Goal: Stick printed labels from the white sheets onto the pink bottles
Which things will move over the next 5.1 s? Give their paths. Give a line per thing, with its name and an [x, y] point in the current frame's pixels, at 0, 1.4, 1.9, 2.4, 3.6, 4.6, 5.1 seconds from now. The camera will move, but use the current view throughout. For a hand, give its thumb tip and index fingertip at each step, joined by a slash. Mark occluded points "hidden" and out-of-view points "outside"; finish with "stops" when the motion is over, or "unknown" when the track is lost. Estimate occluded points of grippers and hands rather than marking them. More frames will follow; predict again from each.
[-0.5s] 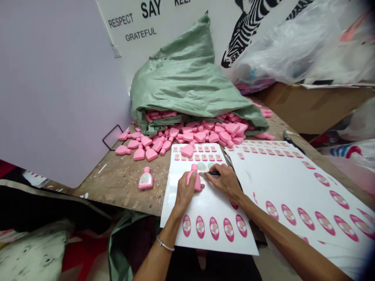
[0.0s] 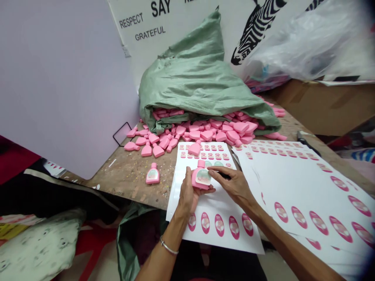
pink bottle: [201, 176] [163, 178] [154, 176] stops
pink bottle: [195, 148] [194, 149] [188, 144] [197, 152] [198, 164] [200, 165] [203, 169]
black tweezers: [220, 173] [200, 146] [215, 151] [217, 160] [215, 160] [217, 163] [218, 155]
pale green printed label: [203, 177] [164, 178] [154, 176] stops
pale green printed label: [219, 165] [219, 165] [219, 165] [219, 165] [207, 159] [198, 162] [205, 157]
left hand: [189, 166]/[206, 172] [162, 170]/[164, 177] [191, 146]/[183, 144] [203, 154]/[196, 150] [205, 160]/[201, 160] [193, 156]/[205, 161] [212, 172]/[210, 165]
right hand: [211, 172]/[208, 169] [193, 152]/[202, 147] [210, 151]/[212, 152] [217, 159]/[217, 161] [211, 159]/[214, 160] [206, 161]/[204, 161] [205, 163]/[211, 150]

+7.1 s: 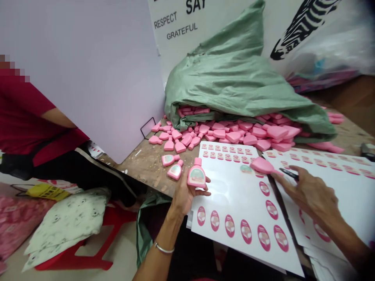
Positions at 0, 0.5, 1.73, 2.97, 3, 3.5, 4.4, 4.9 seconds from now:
pink bottle: [197, 175] [210, 181] [214, 184] [219, 188] stops
black tweezers: [289, 174] [232, 177] [239, 179] [254, 191] [254, 191] [254, 191] hidden hidden
pale green printed label: [197, 176] [210, 182] [215, 186] [219, 191] [220, 191] [218, 191] [220, 193] [222, 191]
left hand: [187, 167]/[204, 175] [202, 172]/[218, 179] [210, 177]/[218, 184] [213, 178]/[225, 189] [213, 178]/[225, 189] [211, 177]/[224, 188] [210, 178]/[227, 193] [209, 177]/[229, 192]
right hand: [276, 172]/[285, 169] [230, 177]/[228, 175] [245, 183]/[236, 175] [227, 184]/[229, 191] [228, 185]/[229, 191] [244, 185]/[246, 169] [223, 187]/[225, 192] [225, 189]/[226, 191]

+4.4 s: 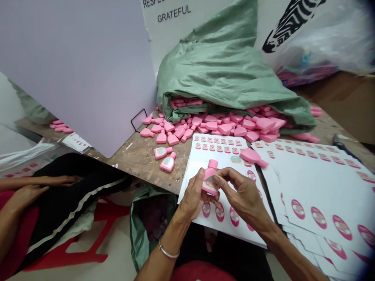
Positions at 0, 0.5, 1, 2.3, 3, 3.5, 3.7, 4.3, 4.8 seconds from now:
left hand: [203, 168]/[219, 182] [202, 167]/[221, 181] [202, 168]/[219, 184] [194, 168]/[215, 180] [194, 168]/[215, 180] [195, 169]/[214, 178] [194, 169]/[214, 178] [209, 181]/[214, 176] [210, 180]/[212, 173]
right hand: [215, 177]/[216, 181] [217, 178]/[218, 180] [213, 177]/[217, 180] [211, 179]/[215, 182] [209, 180]/[215, 184] [208, 179]/[215, 184] [208, 179]/[215, 184] [210, 177]/[212, 181] [215, 178]/[211, 173]

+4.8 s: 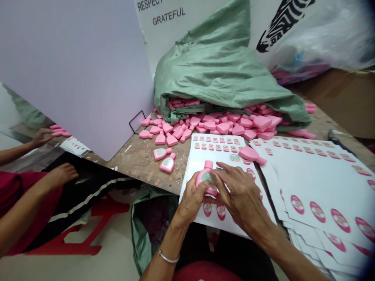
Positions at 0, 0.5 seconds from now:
pink bottle: [206, 180] [212, 187]
pale green printed label: [206, 180] [211, 188]
left hand: [209, 179]/[212, 172] [219, 193]/[220, 182]

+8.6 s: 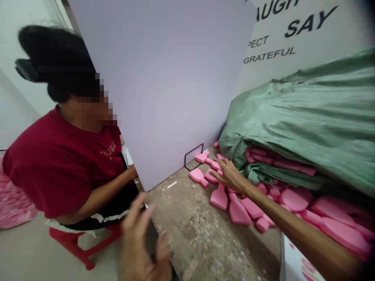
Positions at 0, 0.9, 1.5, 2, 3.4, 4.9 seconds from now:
bunch of pink bottles: [219, 183] [226, 209] [237, 230] stops
left hand: [162, 234]/[155, 212] [222, 215]/[215, 197] outside unknown
right hand: [212, 170]/[213, 160] [205, 193]/[204, 175] unknown

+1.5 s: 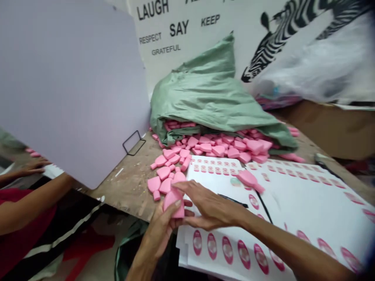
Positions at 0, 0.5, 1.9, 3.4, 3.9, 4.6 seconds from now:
pink bottle: [174, 202] [212, 219] [234, 181] [224, 189] [218, 195] [216, 195]
black tweezers: [233, 201] [246, 193] [249, 178] [250, 192] [244, 197] [239, 196]
pale green printed label: [236, 183] [236, 183] hidden [224, 188] [218, 193] [216, 194]
left hand: [177, 196]/[182, 192] [217, 211]/[217, 213] [239, 173]/[237, 177] [212, 178]/[231, 187] [202, 183]/[224, 190] [212, 188]/[221, 189]
right hand: [190, 217]/[176, 185] [252, 195]/[247, 192] [248, 178]/[248, 180] [235, 188]/[230, 184] [229, 194]/[224, 187] [225, 193]/[221, 187]

